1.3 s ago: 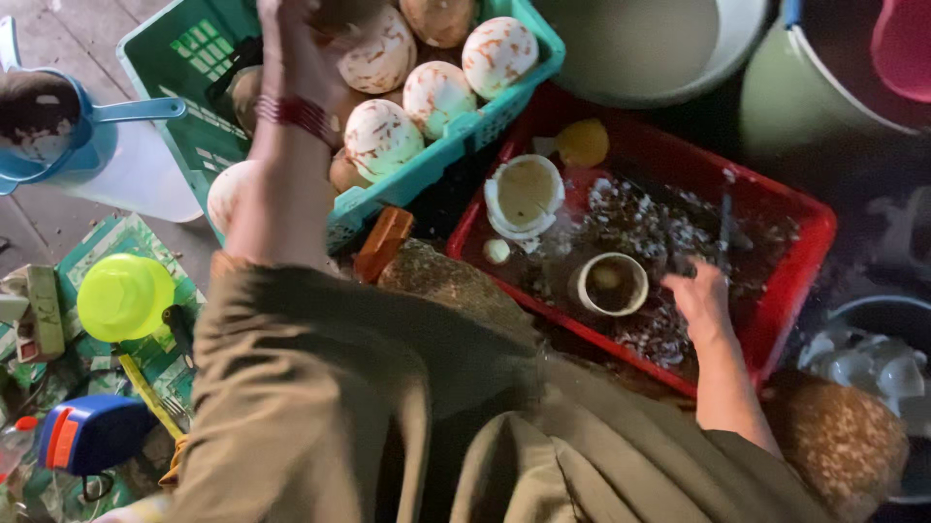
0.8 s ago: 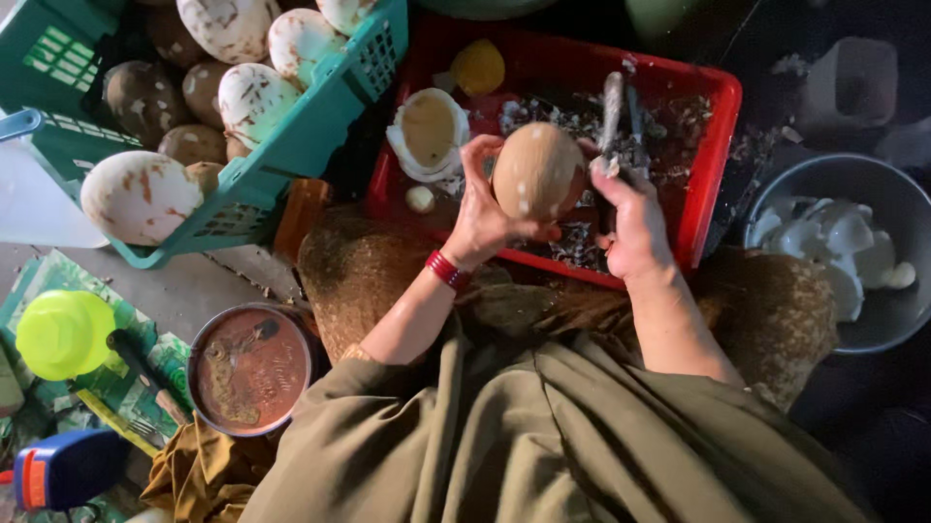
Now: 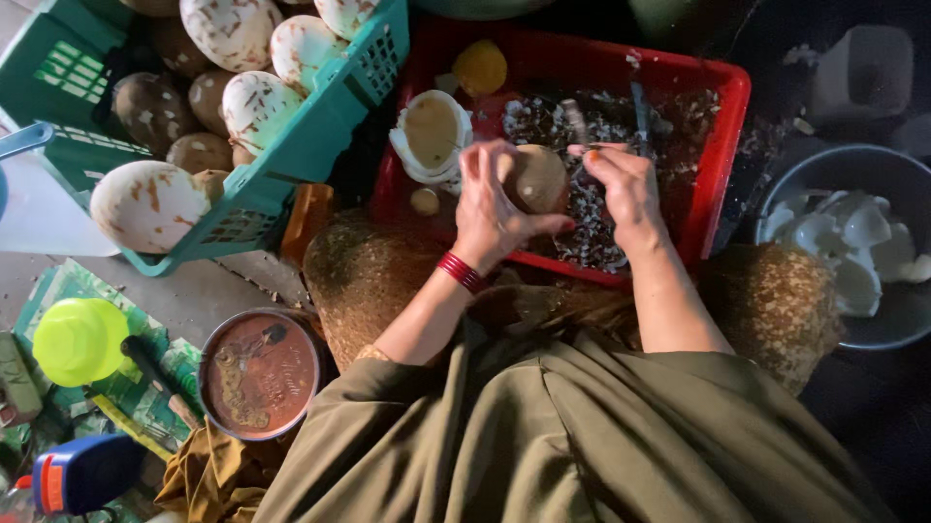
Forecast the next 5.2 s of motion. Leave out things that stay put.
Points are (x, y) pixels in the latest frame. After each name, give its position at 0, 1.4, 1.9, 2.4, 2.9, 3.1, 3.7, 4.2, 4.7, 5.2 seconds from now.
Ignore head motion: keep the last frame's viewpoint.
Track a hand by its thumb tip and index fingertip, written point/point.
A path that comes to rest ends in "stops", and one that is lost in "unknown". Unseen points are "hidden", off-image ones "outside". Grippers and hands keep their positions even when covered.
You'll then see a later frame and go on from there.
small metal peeler: (579, 128) (548, 143) (554, 137) (543, 130) (510, 173) (549, 140) (559, 151) (556, 148) (518, 166) (549, 139)
left hand: (564, 222)/(511, 143) (548, 225)/(536, 161) (555, 227)/(536, 150) (557, 227)/(537, 151) (555, 211)/(543, 150) (555, 234)/(539, 156) (558, 222)/(536, 137) (562, 217)/(540, 149) (568, 208)/(555, 154) (559, 215)/(536, 136)
right hand: (581, 161)/(567, 157) (555, 166)/(549, 168) (560, 166)/(549, 162) (551, 165)/(548, 159) (552, 178)/(554, 180) (553, 165)/(544, 161) (563, 164)/(553, 166) (553, 168)/(549, 167) (552, 170)/(552, 156) (562, 165)/(558, 153)

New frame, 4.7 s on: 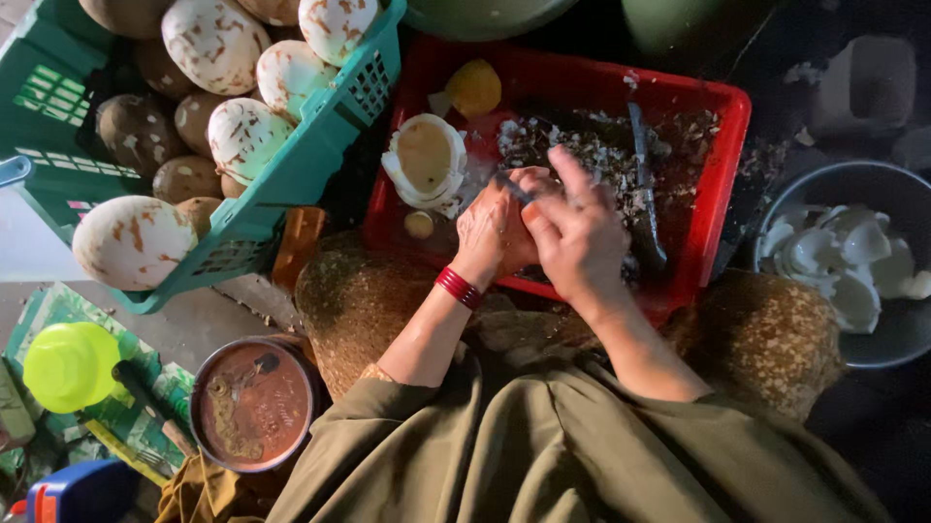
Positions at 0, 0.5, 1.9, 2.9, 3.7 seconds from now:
brown coconut: (524, 218) (533, 200) (526, 216) (533, 208) (528, 217)
small metal peeler: (514, 190) (545, 163) (519, 184) (545, 177) (513, 178)
left hand: (565, 237)/(551, 180) (556, 241)/(531, 162) (547, 223)/(544, 167) (554, 231)/(535, 163) (559, 232)/(551, 170)

